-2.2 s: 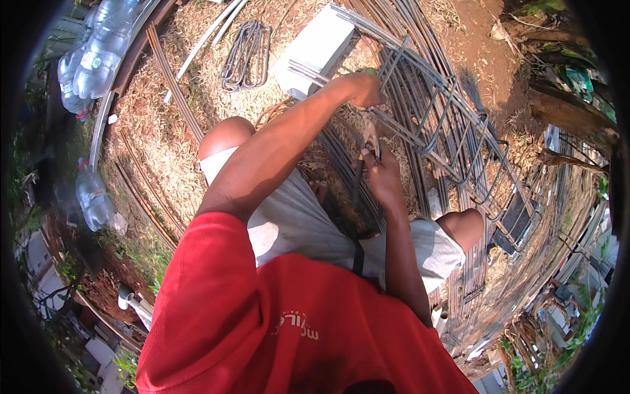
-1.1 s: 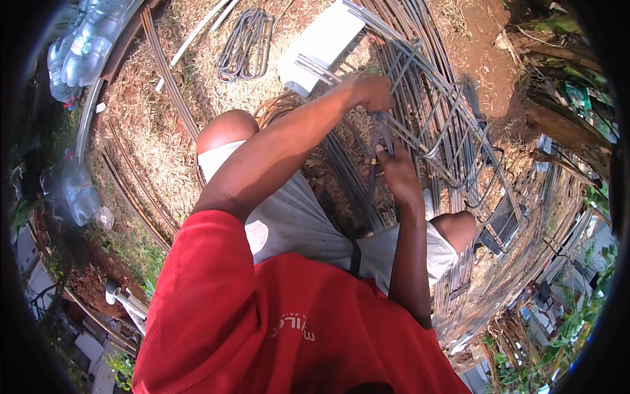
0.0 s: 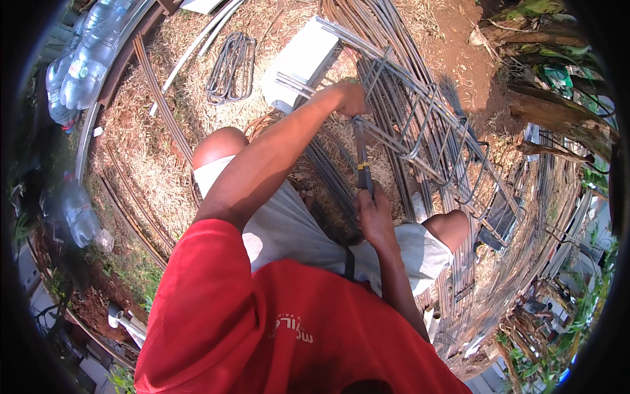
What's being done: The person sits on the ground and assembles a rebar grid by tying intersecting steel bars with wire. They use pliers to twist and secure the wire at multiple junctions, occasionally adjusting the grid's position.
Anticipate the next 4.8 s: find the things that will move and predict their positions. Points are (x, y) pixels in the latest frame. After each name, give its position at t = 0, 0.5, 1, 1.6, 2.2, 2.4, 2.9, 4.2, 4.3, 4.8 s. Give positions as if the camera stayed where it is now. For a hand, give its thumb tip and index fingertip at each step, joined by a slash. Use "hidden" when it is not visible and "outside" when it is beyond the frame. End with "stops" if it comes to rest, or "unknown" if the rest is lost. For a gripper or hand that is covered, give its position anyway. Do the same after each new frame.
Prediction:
pliers with black and yellow handles: (362, 163) (364, 164) (356, 164) (343, 169) (350, 202) (347, 216) (365, 222) (433, 232) stops
long rebar cage: (415, 126) (416, 122) (418, 124) (424, 126) (457, 136) (448, 140) (425, 126) (469, 178) (465, 175) (456, 164)
left hand: (361, 112)/(345, 112) (364, 112)/(351, 116) (368, 111)/(348, 114) (367, 106)/(345, 102) (435, 161)/(433, 152) (423, 177)/(426, 167) (422, 179)/(430, 171) (432, 170)/(414, 170) (434, 159)/(411, 163) (432, 141)/(394, 135)
right hand: (363, 193)/(363, 189) (363, 175)/(359, 179) (354, 168)/(342, 186) (357, 177)/(334, 194) (349, 208)/(356, 201) (345, 212)/(353, 206) (363, 219)/(367, 213) (484, 202)/(483, 202) (477, 203)/(471, 210) (469, 199)/(467, 204)

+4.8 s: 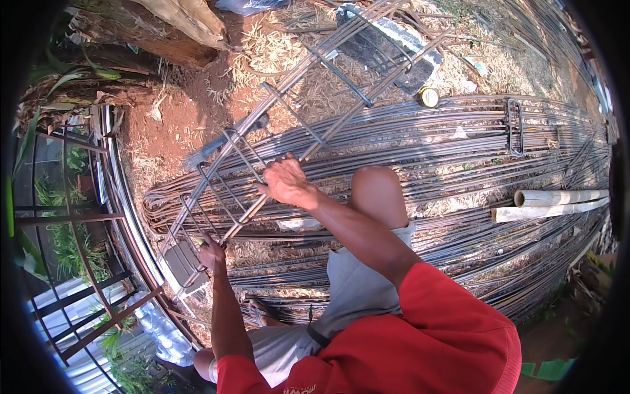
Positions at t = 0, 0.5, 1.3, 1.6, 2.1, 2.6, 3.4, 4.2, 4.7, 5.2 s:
long rebar cage: (266, 153) (262, 151) (261, 152) (258, 155) stops
bundle of tie wire: (222, 143) (222, 143) (222, 143) (222, 143) (222, 143) (233, 135) (229, 142) (169, 139) (205, 169) (200, 170)
left hand: (205, 228)/(210, 247) (205, 229)/(210, 245) (208, 228)/(215, 244) (210, 229)/(219, 244) (192, 168)/(189, 173) (240, 123)/(239, 119) (255, 125)/(253, 117) (183, 149)/(182, 143) (219, 181)/(219, 169) (214, 178)/(216, 171)
right hand: (260, 190)/(275, 184) (268, 161)/(280, 159) (356, 86)/(367, 90) (359, 87)/(364, 75) (303, 127)/(313, 122) (293, 130)/(301, 112) (268, 175)/(270, 168) (226, 169)/(228, 165) (223, 162)/(224, 167) (228, 164)/(229, 170)

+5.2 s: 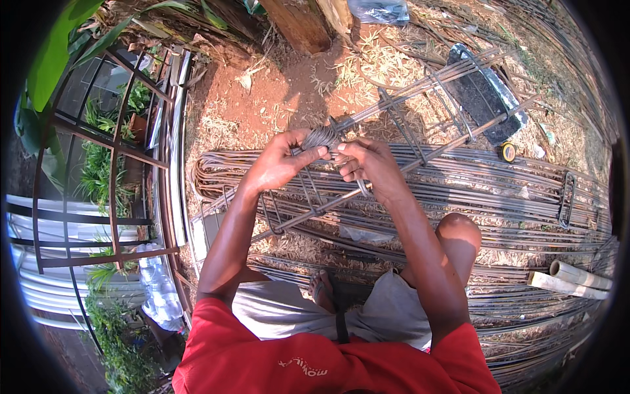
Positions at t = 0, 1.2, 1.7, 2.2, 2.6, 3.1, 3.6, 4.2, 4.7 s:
bundle of tie wire: (320, 138) (311, 136) (271, 94) (256, 80) (283, 110) stops
single strand of tie wire: hidden (338, 139) (481, 139) (462, 120) (354, 118) (327, 147) (301, 177) (302, 193) (278, 220)
left hand: (326, 153)/(326, 148) (323, 143)/(315, 141) (283, 95)/(271, 103) (299, 81)/(284, 80) (325, 60)/(343, 60) (242, 62)/(251, 48) (229, 75)/(250, 56) (273, 181)/(291, 169) (245, 212)/(269, 201)
right hand: (343, 146)/(338, 153) (359, 130)/(353, 143) (532, 131)/(523, 149) (491, 123)/(476, 120) (383, 148)/(375, 140) (373, 184)/(364, 181) (348, 245)/(344, 238) (318, 203)/(310, 206) (296, 221)/(287, 223)

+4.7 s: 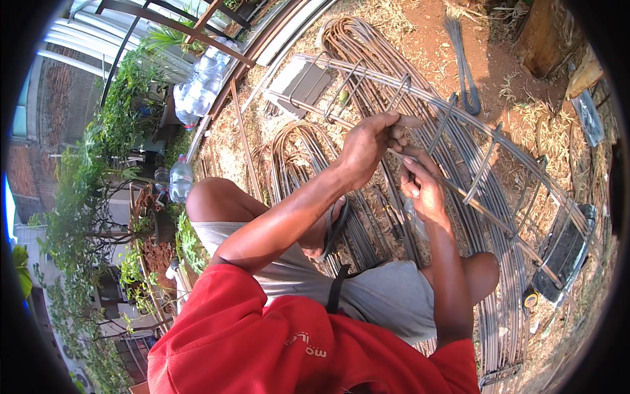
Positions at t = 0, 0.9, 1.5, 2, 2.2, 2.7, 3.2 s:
single strand of tie wire: (402, 144) (414, 151) (384, 162) (389, 142) (389, 142) (382, 138) (384, 151)
left hand: (390, 109)/(416, 124) (384, 128)/(378, 122) (387, 140)/(379, 141) (389, 133)/(395, 126) (392, 131)/(395, 129) (389, 125)/(390, 128) (370, 148)/(377, 145)
right hand: (410, 160)/(400, 151) (469, 180)/(465, 164) (382, 184)/(385, 180) (391, 150)/(392, 147) (390, 150)/(391, 147) (380, 145)/(382, 144) (383, 150)/(386, 149)

